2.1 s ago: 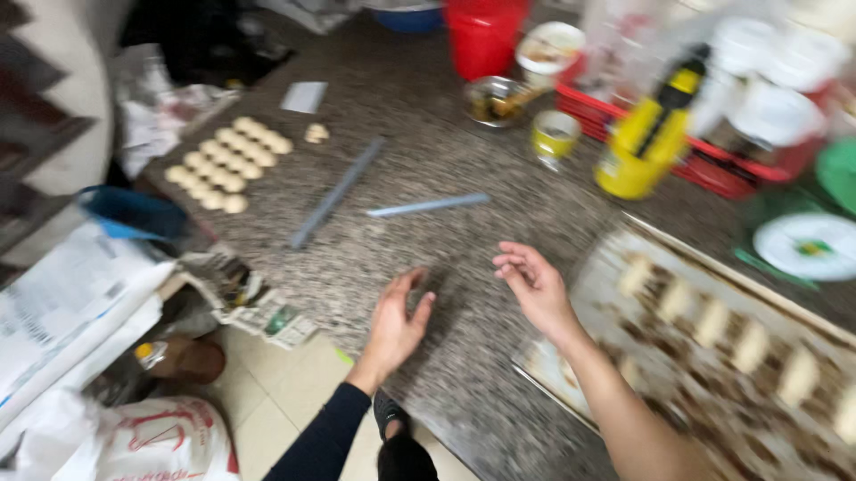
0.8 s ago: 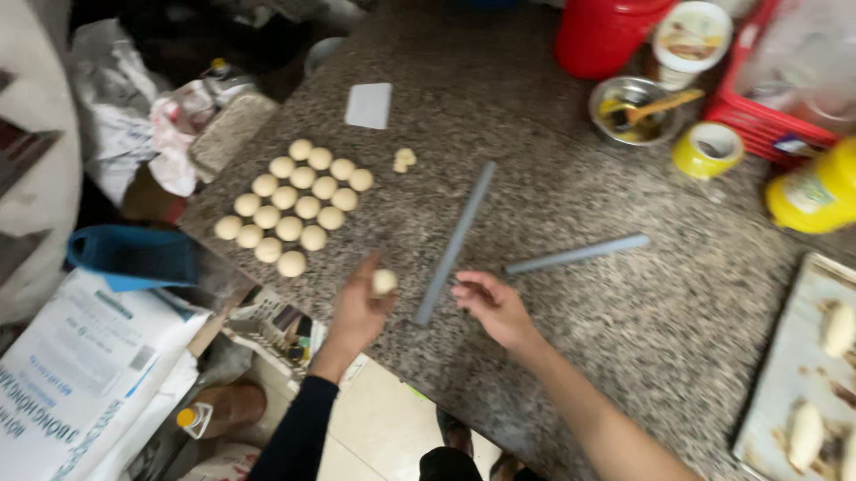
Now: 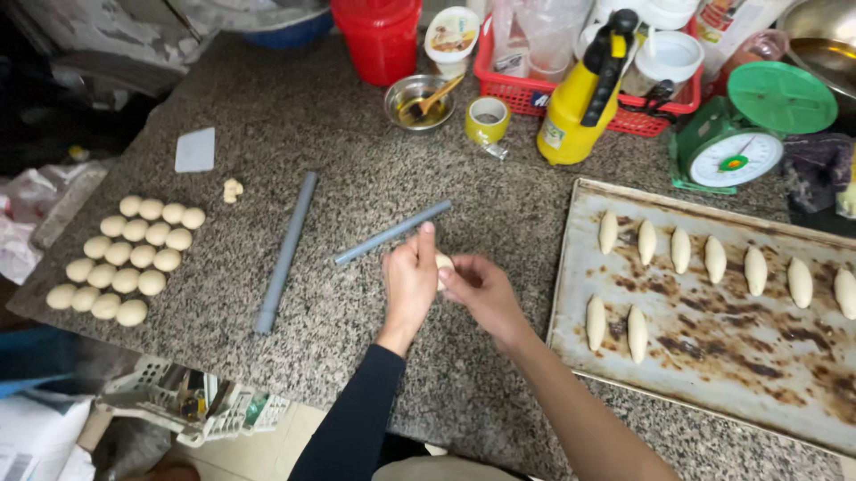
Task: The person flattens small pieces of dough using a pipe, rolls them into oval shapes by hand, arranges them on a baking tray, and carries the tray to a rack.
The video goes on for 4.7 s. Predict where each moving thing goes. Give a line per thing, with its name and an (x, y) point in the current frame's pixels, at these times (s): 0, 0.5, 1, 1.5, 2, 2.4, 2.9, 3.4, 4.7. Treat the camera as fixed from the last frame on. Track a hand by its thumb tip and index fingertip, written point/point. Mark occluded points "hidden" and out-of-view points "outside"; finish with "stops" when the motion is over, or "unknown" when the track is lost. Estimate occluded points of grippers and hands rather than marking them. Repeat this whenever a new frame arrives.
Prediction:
thin grey pipe: (393, 232) (393, 232) (393, 232) (393, 232) (451, 254) (459, 267) (459, 277) (462, 298) (408, 250)
small piece of dough: (441, 270) (466, 264) (457, 266) (466, 239) (462, 263) (462, 263) (462, 263) (462, 263) (462, 278)
left hand: (428, 225)/(433, 254) (446, 214)/(461, 244) (447, 217)/(459, 241) (466, 256)/(468, 238) (416, 259)/(438, 249) (440, 241)/(435, 238) (448, 247)/(441, 222) (426, 305)/(448, 286) (433, 271)/(442, 249)
right hand: (446, 274)/(445, 267) (467, 265)/(467, 261) (464, 262)/(458, 264) (519, 233)/(508, 235) (488, 259)/(491, 219) (489, 234)/(486, 225) (482, 248)/(494, 226) (492, 291)/(489, 272) (471, 280)/(467, 252)

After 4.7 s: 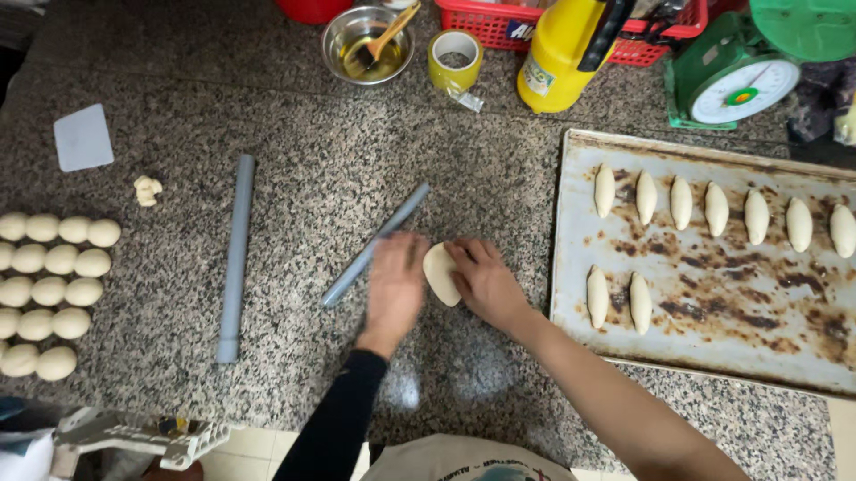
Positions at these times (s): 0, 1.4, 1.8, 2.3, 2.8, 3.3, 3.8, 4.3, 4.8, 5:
small piece of dough: (444, 273) (449, 269) (447, 274) (445, 275) (448, 282) (447, 287) (449, 293) (456, 307) hidden hidden
left hand: (410, 270)/(417, 242) (445, 312)/(448, 279) (438, 303)/(438, 269) (444, 314)/(442, 284) (448, 322)/(443, 290) (451, 331)/(443, 299) (440, 344)/(443, 304) (446, 294)/(442, 297) (475, 412)/(456, 353) (465, 264)/(457, 229)
right hand: (456, 277)/(449, 246) (458, 308)/(453, 275) (466, 302)/(456, 274) (464, 308)/(455, 281) (459, 323)/(452, 290) (459, 333)/(454, 300) (468, 342)/(459, 307) (470, 290)/(465, 283) (456, 397)/(461, 357) (456, 268)/(463, 239)

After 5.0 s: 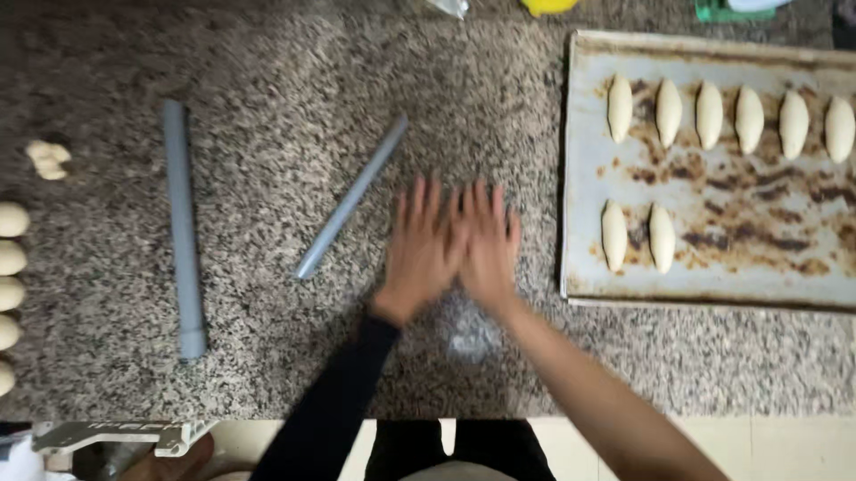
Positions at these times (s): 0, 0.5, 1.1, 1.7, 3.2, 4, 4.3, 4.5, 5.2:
small piece of dough: hidden hidden hidden hidden (669, 335) (727, 250) (722, 248) (725, 251) hidden
left hand: (467, 227)/(453, 185) (466, 346)/(456, 294) (465, 341)/(461, 290) (466, 364)/(461, 308) (673, 359)/(674, 309) (754, 270)/(724, 246) (755, 268)/(721, 246) (764, 273)/(727, 247) (425, 337)/(379, 318)
right hand: (455, 231)/(460, 196) (455, 336)/(464, 293) (456, 336)/(464, 293) (459, 357)/(471, 307) (674, 352)/(657, 314) (721, 248)/(706, 237) (723, 247)/(697, 240) (721, 250)/(699, 236) (549, 227)/(525, 198)

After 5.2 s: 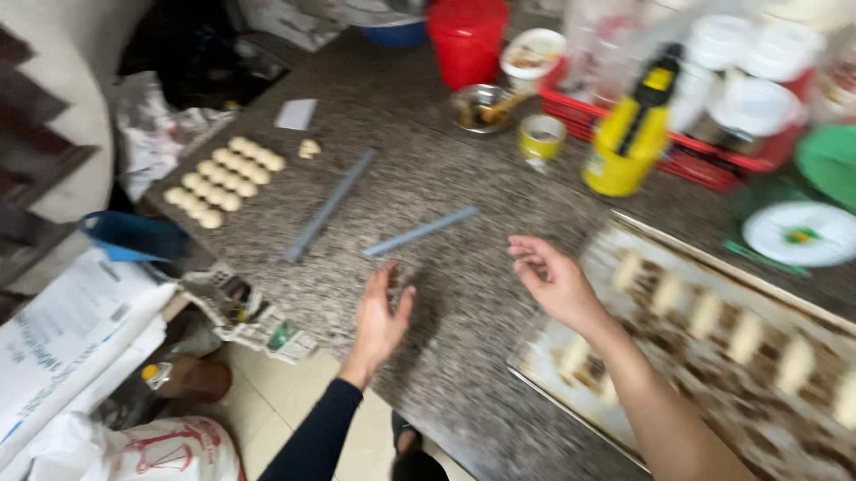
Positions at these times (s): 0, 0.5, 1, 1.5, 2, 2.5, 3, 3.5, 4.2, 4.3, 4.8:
thin grey pipe: (421, 231) (421, 231) (421, 231) (421, 231) (421, 231) (421, 231) (421, 231) (421, 231) (478, 245) stops
small piece of dough: (210, 218) (210, 218) (210, 215) (323, 212) (441, 233) (456, 236) (461, 241) (504, 194) (485, 264) stops
left hand: (412, 286)/(395, 258) (200, 219)/(193, 224) (213, 216)/(199, 206) (303, 222)/(302, 169) (423, 190)/(418, 229) (442, 185)/(454, 210) (451, 191)/(455, 226) (476, 193)/(489, 180) (451, 233)/(483, 224) (465, 230)/(485, 211) (487, 196)/(491, 183)
right hand: (521, 269)/(514, 243) (310, 209)/(310, 195) (301, 222)/(300, 212) (306, 204)/(324, 193) (428, 228)/(437, 229) (451, 229)/(458, 234) (457, 233)/(463, 236) (546, 213)/(537, 208) (502, 257)/(508, 239) (506, 259)/(506, 241) (523, 208)/(535, 202)

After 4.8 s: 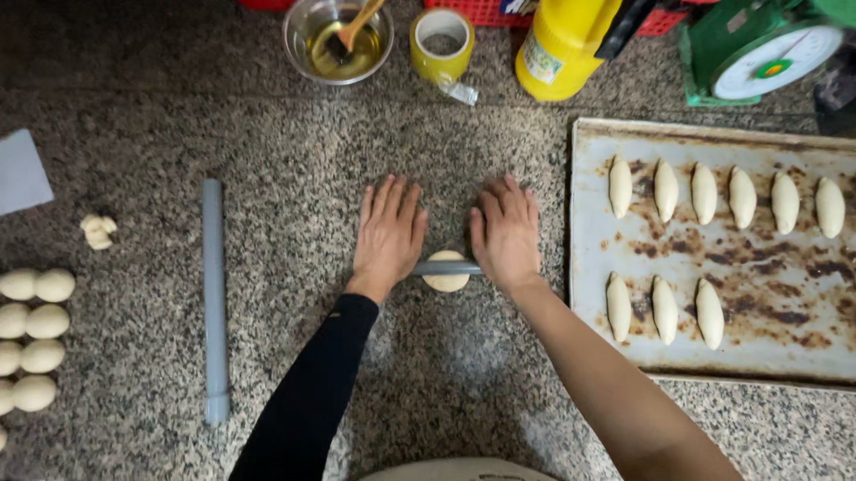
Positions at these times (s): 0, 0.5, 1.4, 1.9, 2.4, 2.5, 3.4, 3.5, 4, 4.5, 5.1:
thin grey pipe: (441, 267) (436, 305) (438, 314) (411, 282) (362, 267) stops
small piece of dough: (447, 271) (447, 271) (447, 271) (447, 271) (449, 291) (456, 294) (449, 281) (448, 281) (451, 286) (450, 297) (453, 307)
left hand: (422, 211)/(412, 185) (431, 298)/(418, 261) (422, 307)/(406, 269) (375, 308)/(377, 279) (405, 281)/(408, 256) (433, 305)/(441, 275) (448, 330)/(444, 293) (449, 326)/(445, 290) (453, 339)/(449, 306) (454, 347)/(449, 313) (457, 357)/(450, 321)
right hand: (477, 210)/(483, 192) (477, 293)/(483, 261) (474, 303)/(478, 268) (485, 309)/(483, 283) (464, 300)/(455, 269) (470, 306)/(457, 274) (461, 333)/(454, 298) (461, 332)/(452, 297) (461, 339)/(458, 305) (461, 346)/(460, 313) (462, 358)/(458, 324)

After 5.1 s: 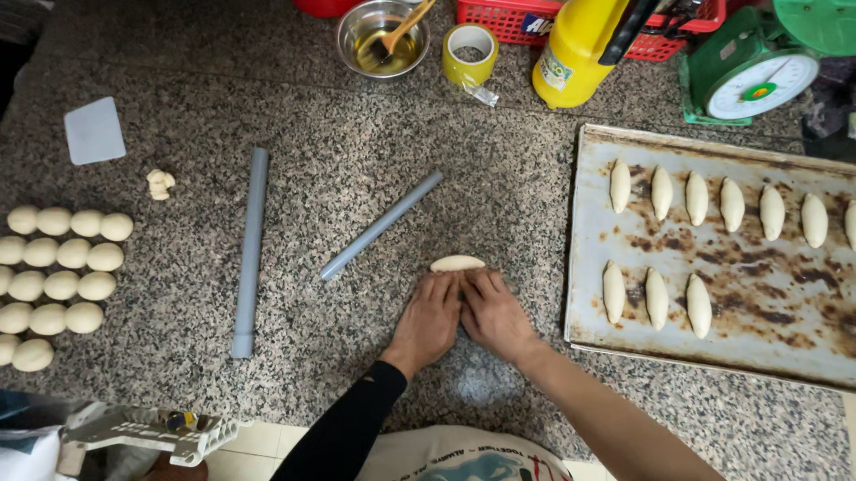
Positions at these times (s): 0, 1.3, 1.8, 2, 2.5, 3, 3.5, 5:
small piece of dough: (457, 265) (456, 282) (455, 281) (455, 281) (454, 279) hidden hidden (465, 356)
left hand: (458, 306)/(453, 275) (455, 325)/(452, 292) (447, 222)/(447, 223) (454, 246)/(448, 223) (467, 237)/(464, 207) (461, 318)/(457, 286) (461, 374)/(454, 323) (451, 370)/(441, 318)
right hand: (463, 309)/(461, 278) (468, 330)/(466, 297) (480, 231)/(479, 225) (457, 253)/(463, 228) (468, 235)/(478, 209) (458, 322)/(463, 288) (452, 368)/(462, 326) (487, 390)/(503, 329)

